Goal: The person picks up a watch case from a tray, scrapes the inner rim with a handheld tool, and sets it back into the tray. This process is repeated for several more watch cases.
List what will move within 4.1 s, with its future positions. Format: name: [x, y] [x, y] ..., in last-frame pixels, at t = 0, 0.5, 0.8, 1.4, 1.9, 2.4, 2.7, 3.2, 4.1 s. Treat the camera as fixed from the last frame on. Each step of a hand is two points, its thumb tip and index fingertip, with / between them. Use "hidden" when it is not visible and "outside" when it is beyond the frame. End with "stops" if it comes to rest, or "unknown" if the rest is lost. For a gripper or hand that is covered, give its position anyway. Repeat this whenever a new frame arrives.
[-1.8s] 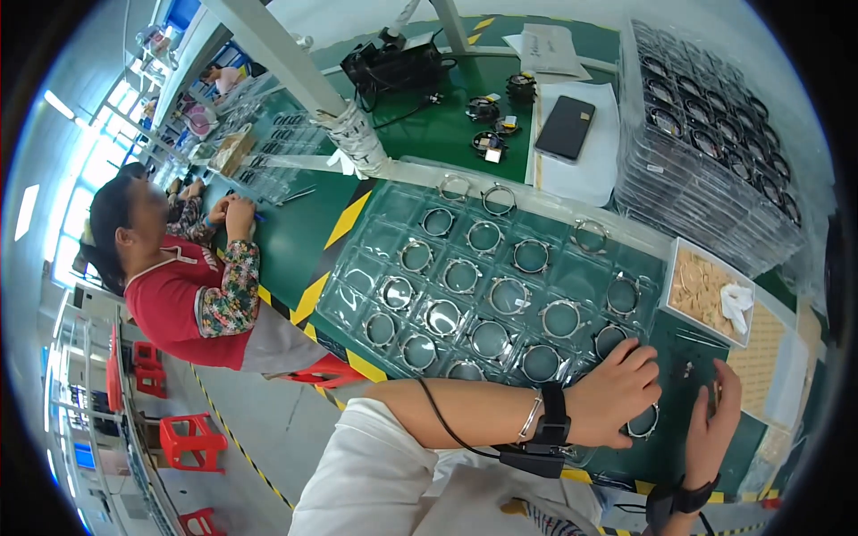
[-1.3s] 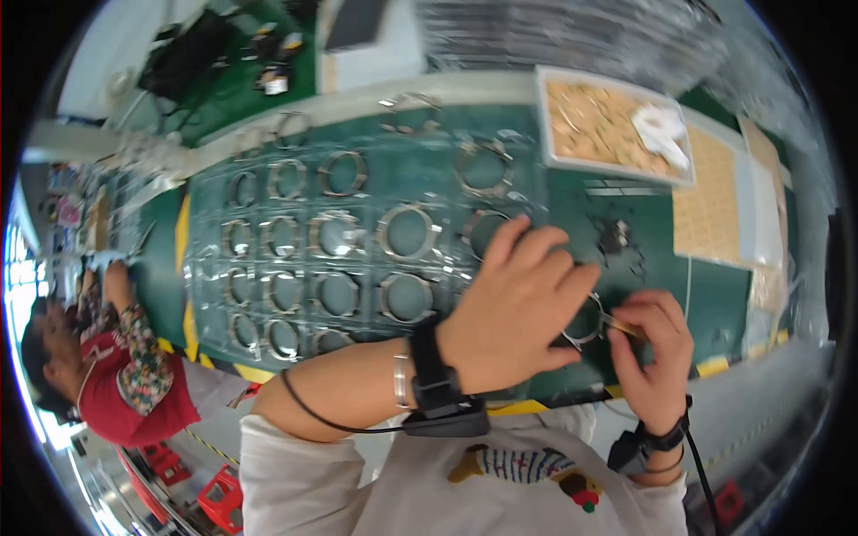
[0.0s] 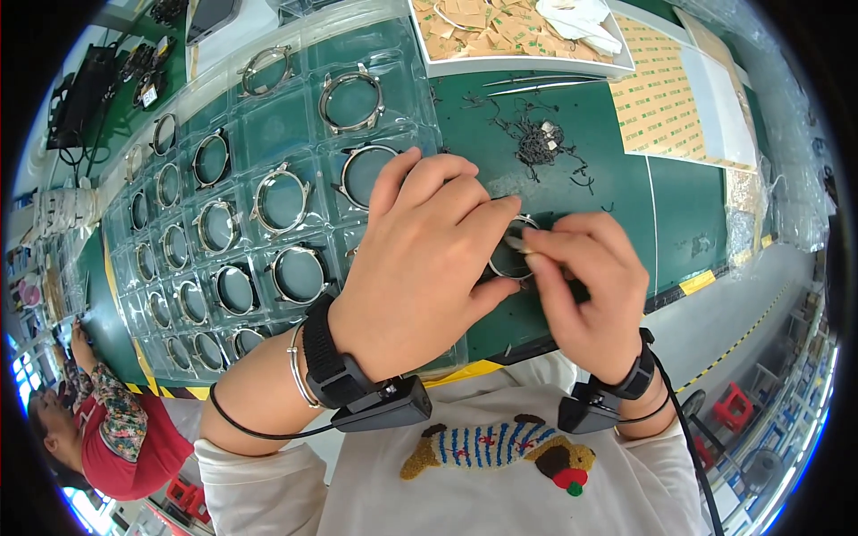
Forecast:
silver watch case: [513, 248] [517, 248] [517, 248] [517, 248] [517, 248] [530, 267] [166, 154] [276, 132] [276, 132]
small scraper blade with taped handle: [531, 251] [545, 236] [571, 241] [608, 247] [630, 241] [630, 245] [629, 240] stops
left hand: [493, 280]/[514, 206] [487, 232]/[489, 210] [461, 188]/[459, 189] [454, 206]/[476, 187] [495, 287]/[524, 252] [476, 273]/[480, 249] [148, 143]/[156, 146] [256, 124]/[253, 117] [356, 149]/[350, 132]
right hand: [537, 260]/[532, 238] [559, 238]/[555, 217] [529, 285]/[524, 265] [589, 235]/[586, 219] [611, 239]/[617, 224] [619, 237]/[621, 228] [617, 231]/[619, 222] [616, 228]/[616, 220] [617, 226]/[618, 213]

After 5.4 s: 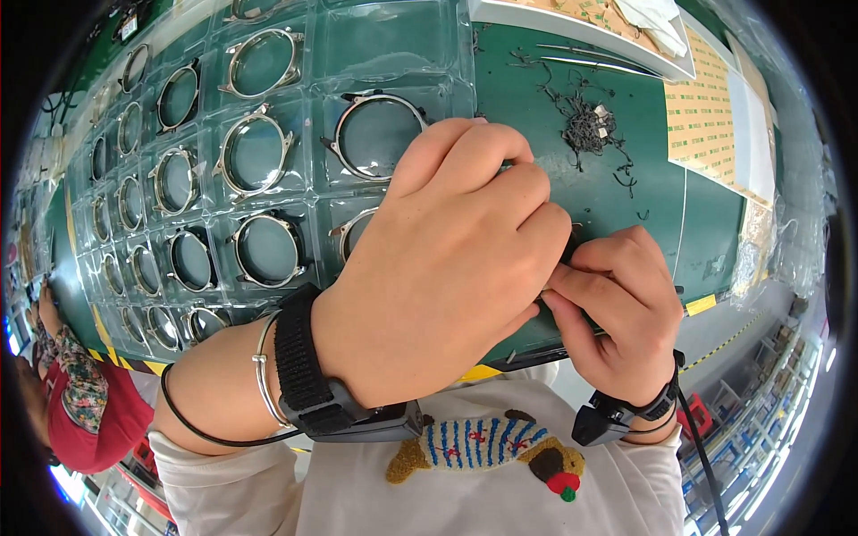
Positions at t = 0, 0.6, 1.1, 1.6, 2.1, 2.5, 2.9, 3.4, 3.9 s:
small scraper blade with taped handle: hidden [542, 288] [539, 276] [569, 283] [595, 292] [669, 314] [742, 308] [616, 188] [625, 269]
left hand: [503, 293]/[548, 230] [505, 300]/[548, 231] [508, 293]/[546, 231] [509, 274]/[547, 210] [501, 285]/[554, 221] [505, 288]/[565, 225] [503, 285]/[566, 221] [496, 293]/[552, 206] [491, 298]/[545, 212]
right hand: [551, 292]/[552, 270] [560, 287]/[549, 275] [555, 275]/[544, 260] [539, 281]/[539, 257] [552, 294]/[557, 279] [617, 315]/[625, 302] [744, 295]/[723, 296] [601, 139]/[597, 143] [591, 258]/[614, 231]

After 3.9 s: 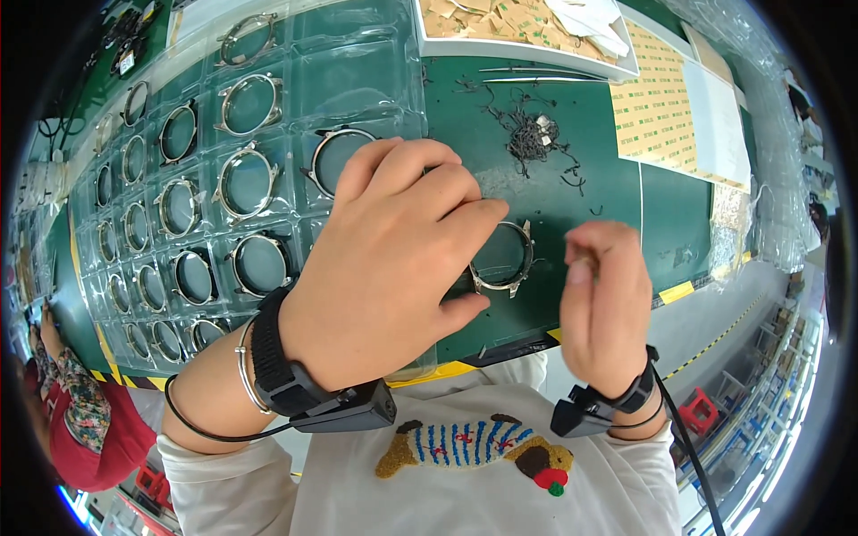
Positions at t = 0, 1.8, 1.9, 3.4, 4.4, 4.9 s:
small scraper blade with taped handle: [586, 264] [506, 284] [507, 284] [563, 266] [503, 269] [497, 272]
left hand: [462, 301]/[500, 219] [468, 282]/[513, 218] [468, 282]/[514, 217] [470, 284]/[506, 211] [473, 273]/[498, 214] [463, 294]/[497, 226]
right hand: [554, 258]/[571, 230] [520, 283]/[513, 272] [519, 282]/[512, 272] [543, 272]/[547, 249] [516, 277]/[510, 256] [508, 274]/[503, 258]

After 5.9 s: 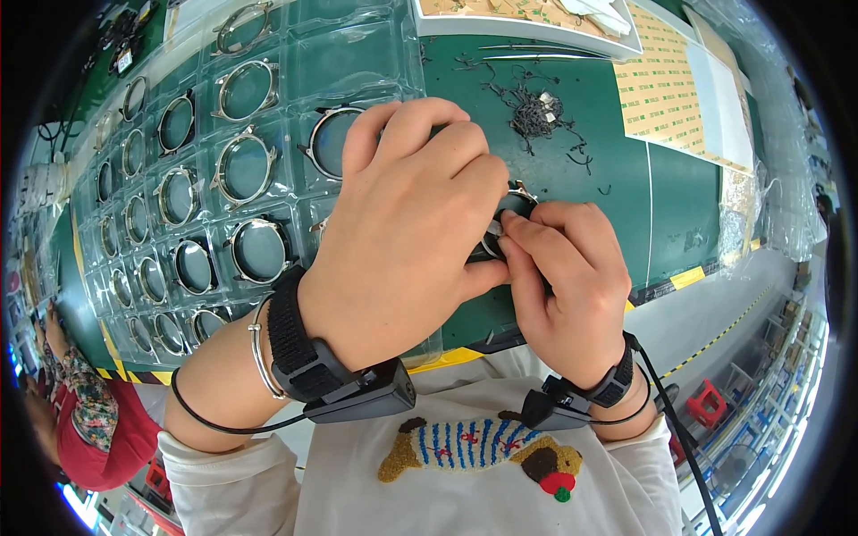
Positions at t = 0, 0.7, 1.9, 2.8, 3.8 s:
small scraper blade with taped handle: [500, 232] [501, 233] [563, 223] hidden [509, 246]
left hand: [474, 256]/[489, 198] [473, 252]/[487, 201] [462, 242]/[509, 179] [481, 266]/[505, 182] [473, 257]/[500, 184]
right hand: [513, 240]/[511, 221] [516, 240]/[510, 223] [526, 214]/[531, 190] [583, 183]/[580, 162] [517, 249]/[510, 231]

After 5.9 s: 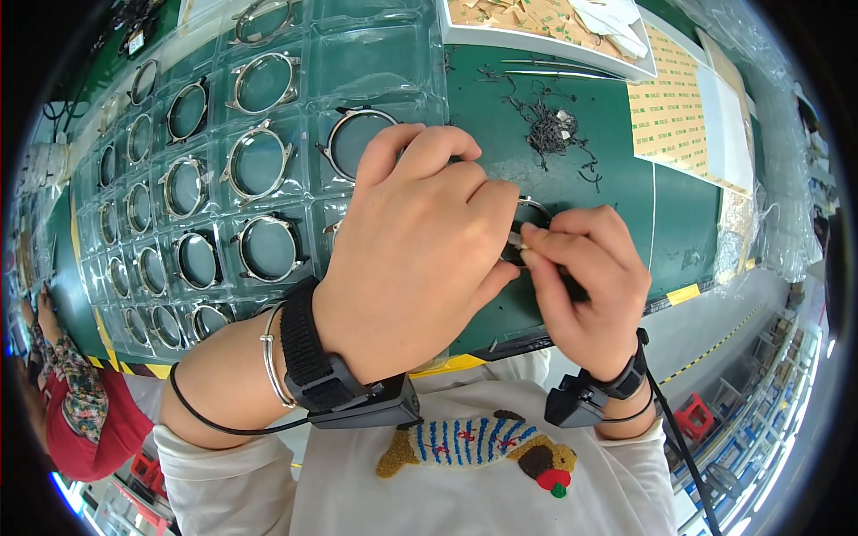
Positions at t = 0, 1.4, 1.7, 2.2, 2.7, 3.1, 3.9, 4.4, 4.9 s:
small scraper blade with taped handle: [524, 245] [516, 245] [517, 243] [513, 224] [558, 255] [555, 270] [594, 293] [630, 311] [660, 274]
left hand: [481, 260]/[507, 201] [480, 259]/[506, 201] [478, 258]/[503, 200] [478, 259]/[497, 206] [492, 269]/[495, 216] [476, 270]/[523, 200] unknown
right hand: [530, 252]/[528, 237] [520, 251]/[516, 234] [526, 251]/[524, 232] [526, 234]/[524, 219] [524, 267]/[523, 243] [531, 275]/[525, 259] [552, 289]/[551, 282] [581, 309]/[585, 302] [615, 252]/[619, 239]

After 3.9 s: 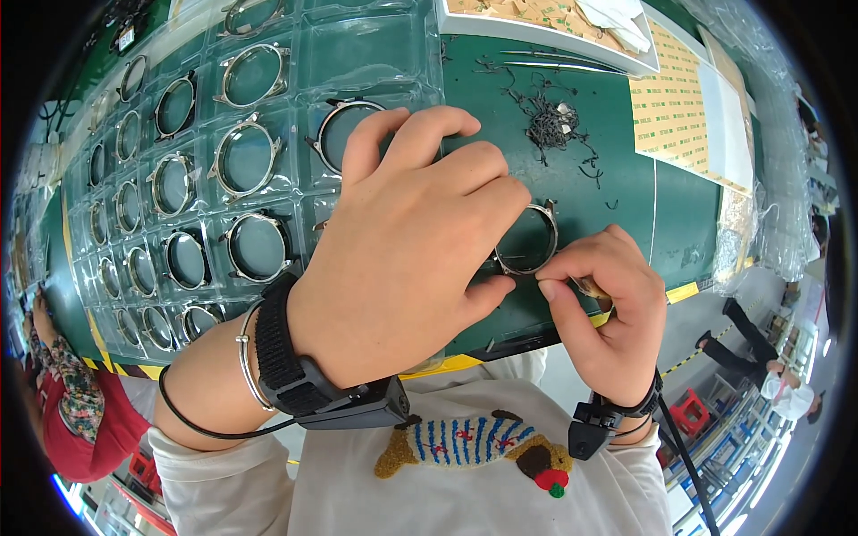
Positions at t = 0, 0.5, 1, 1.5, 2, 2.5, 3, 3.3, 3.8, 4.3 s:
small scraper blade with taped handle: [594, 291] [631, 310] [663, 273] [599, 185] [651, 219] [526, 272] [517, 258] [512, 247] [507, 225] [508, 248]
right hand: [551, 286]/[550, 279] [580, 308]/[585, 301] [617, 250]/[621, 236] [582, 156]/[579, 149] [613, 210]/[614, 177] [536, 277]/[529, 261] [529, 264]/[520, 246] [523, 256]/[517, 237] [522, 235]/[516, 218] [522, 254]/[516, 239]

